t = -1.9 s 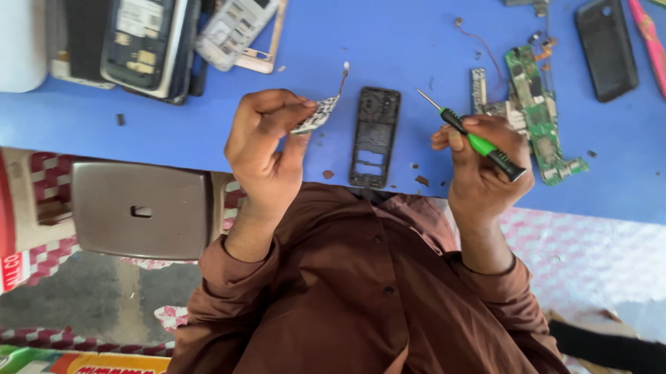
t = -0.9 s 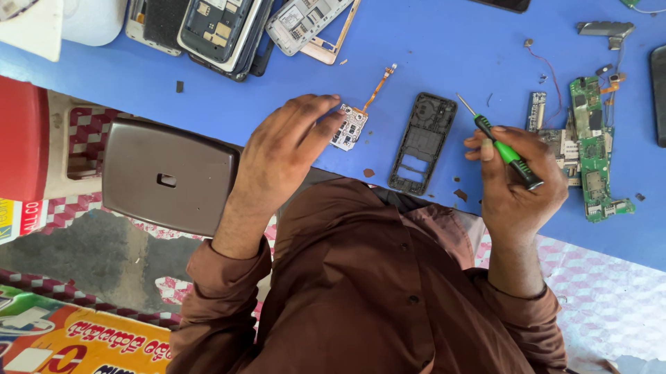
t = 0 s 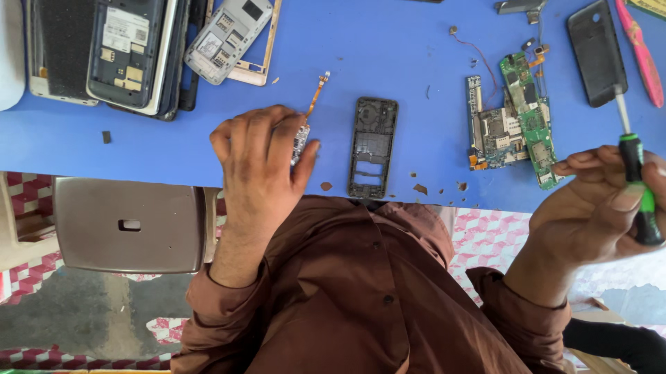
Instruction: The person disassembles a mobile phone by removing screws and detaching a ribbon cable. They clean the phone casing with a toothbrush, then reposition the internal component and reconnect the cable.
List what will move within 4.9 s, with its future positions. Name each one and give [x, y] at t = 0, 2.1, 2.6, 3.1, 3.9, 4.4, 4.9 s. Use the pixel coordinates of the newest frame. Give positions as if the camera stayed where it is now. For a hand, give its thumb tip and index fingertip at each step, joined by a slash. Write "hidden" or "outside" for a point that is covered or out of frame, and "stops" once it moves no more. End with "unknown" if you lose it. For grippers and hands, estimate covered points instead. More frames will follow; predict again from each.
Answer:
white keypad board with orange ribbon cable: [298, 142] [280, 139] stops
green and black screwdriver: [635, 166] hidden hidden hidden [589, 112] [577, 101] [577, 101]
left hand: [317, 142]/[299, 116] [360, 201]/[349, 149] [360, 203]/[339, 141] [299, 187]/[282, 172] [260, 126]/[254, 130] stops

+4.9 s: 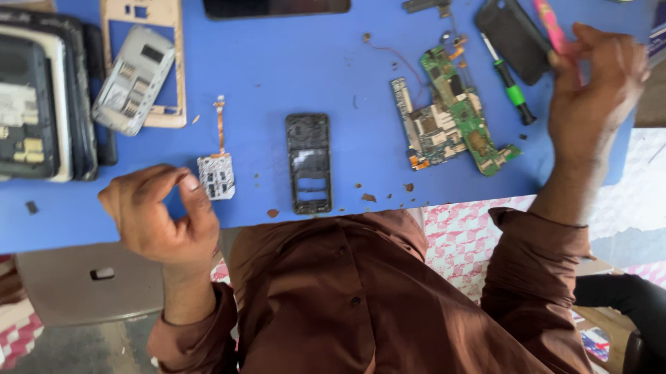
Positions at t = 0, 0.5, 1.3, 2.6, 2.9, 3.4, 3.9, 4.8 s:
pink toothbrush: [555, 31] [481, 86] [360, 176] [338, 202] [333, 197] [348, 202] [373, 210] [379, 207]
black phone casing frame: [309, 164] [309, 164] [312, 150] [300, 147] [303, 145] [310, 143] [305, 140] [329, 146]
left hand: [187, 170]/[181, 175] [191, 175]/[177, 174] [327, 198]/[276, 166] [328, 205]/[253, 149] [327, 202]/[254, 149] [316, 197]/[259, 143] [312, 195]/[287, 148] [334, 207]/[303, 157]

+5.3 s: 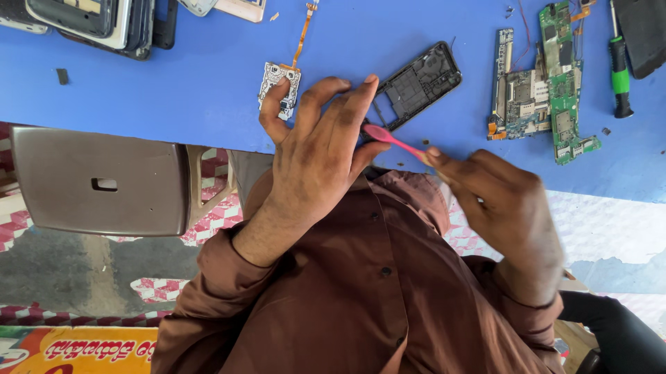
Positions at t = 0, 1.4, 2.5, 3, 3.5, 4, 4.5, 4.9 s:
pink toothbrush: [429, 159] [475, 148] [505, 126] [509, 128] [444, 144] [440, 124] [461, 113] [449, 121]
black phone casing frame: [407, 90] [409, 93] [409, 96] [408, 96] [406, 97] [395, 91] stops
left hand: [390, 142]/[371, 80] [385, 136]/[365, 84] [383, 140]/[367, 89] [383, 137]/[367, 88] [385, 139]/[354, 76] [380, 138]/[330, 61] [377, 139]/[339, 65] [378, 133]/[347, 75]
right hand: [443, 175]/[437, 156] [488, 157]/[491, 155] [510, 141]/[514, 148] [522, 145]/[521, 144] [459, 151]/[462, 142] [468, 135]/[462, 134] [475, 131]/[474, 133] [471, 134]/[469, 123]

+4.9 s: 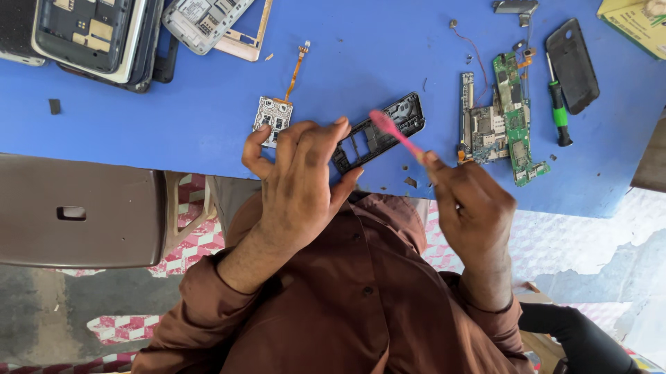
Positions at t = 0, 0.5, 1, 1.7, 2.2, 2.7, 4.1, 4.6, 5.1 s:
pink toothbrush: [421, 157] [418, 159] [412, 159] [419, 156] [389, 182] [430, 154] [449, 171] [454, 166] [481, 173]
left hand: [360, 167]/[337, 120] [362, 163]/[345, 125] [362, 166]/[334, 113] [364, 170]/[332, 107] [364, 169]/[331, 104] [363, 170]/[338, 110] [366, 164]/[356, 127] [369, 159]/[349, 116] [364, 166]/[351, 129]
right hand: [440, 168]/[438, 159] [433, 171]/[431, 161] [420, 178]/[421, 163] [416, 178]/[418, 164] [405, 191]/[405, 175] [427, 174]/[430, 162] [457, 183]/[461, 168] [460, 181]/[469, 169] [477, 195]/[487, 175]

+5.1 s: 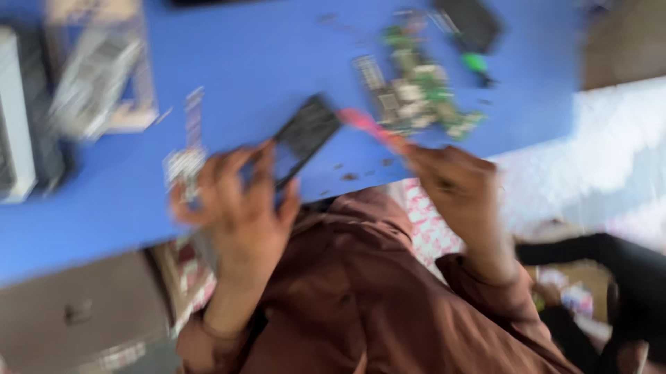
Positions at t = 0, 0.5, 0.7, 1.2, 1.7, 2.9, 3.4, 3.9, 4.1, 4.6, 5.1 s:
pink toothbrush: [400, 144] [391, 150] [384, 142] [386, 133] [386, 129] [381, 126] [380, 125] [384, 127] [384, 139] stops
black phone casing frame: [300, 139] [288, 148] [296, 147] [289, 124] [288, 126] [290, 124] stops
left hand: [293, 179]/[265, 153] [284, 190]/[254, 170] [293, 186]/[264, 166] [283, 161]/[256, 137] [287, 164]/[263, 136] [288, 164]/[267, 136] stops
right hand: [407, 165]/[404, 144] [393, 166]/[393, 145] [390, 166]/[391, 144] [399, 143]/[401, 130] [394, 135]/[395, 122] [393, 134]/[394, 121] [397, 136]/[398, 123] [398, 139]/[392, 123] [396, 143]/[391, 126] [391, 142]/[387, 126] [391, 147]/[388, 129]

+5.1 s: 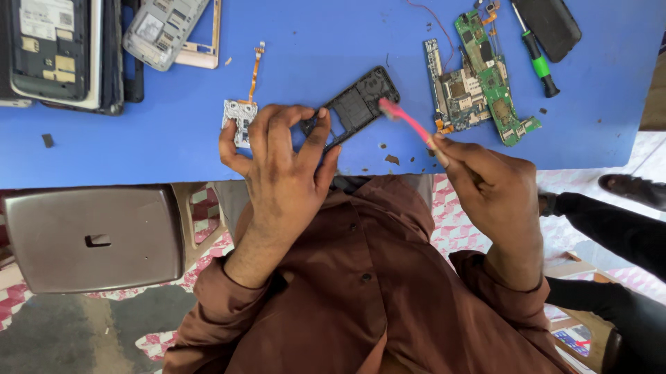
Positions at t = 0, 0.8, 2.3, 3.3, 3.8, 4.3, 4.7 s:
pink toothbrush: [434, 145] [438, 128] [512, 107] [426, 128] [428, 131] [429, 118] [392, 134]
left hand: [339, 148]/[324, 116] [338, 141]/[307, 101] [339, 130]/[303, 97] [340, 140]/[317, 105] [341, 139]/[318, 104] [341, 139]/[312, 100] [337, 141]/[303, 103]
right hand: [443, 154]/[444, 135] [454, 143]/[450, 126] [450, 90]/[468, 78] [424, 147]/[418, 110] [433, 144]/[422, 109] [435, 137]/[420, 105] [402, 142]/[380, 112]

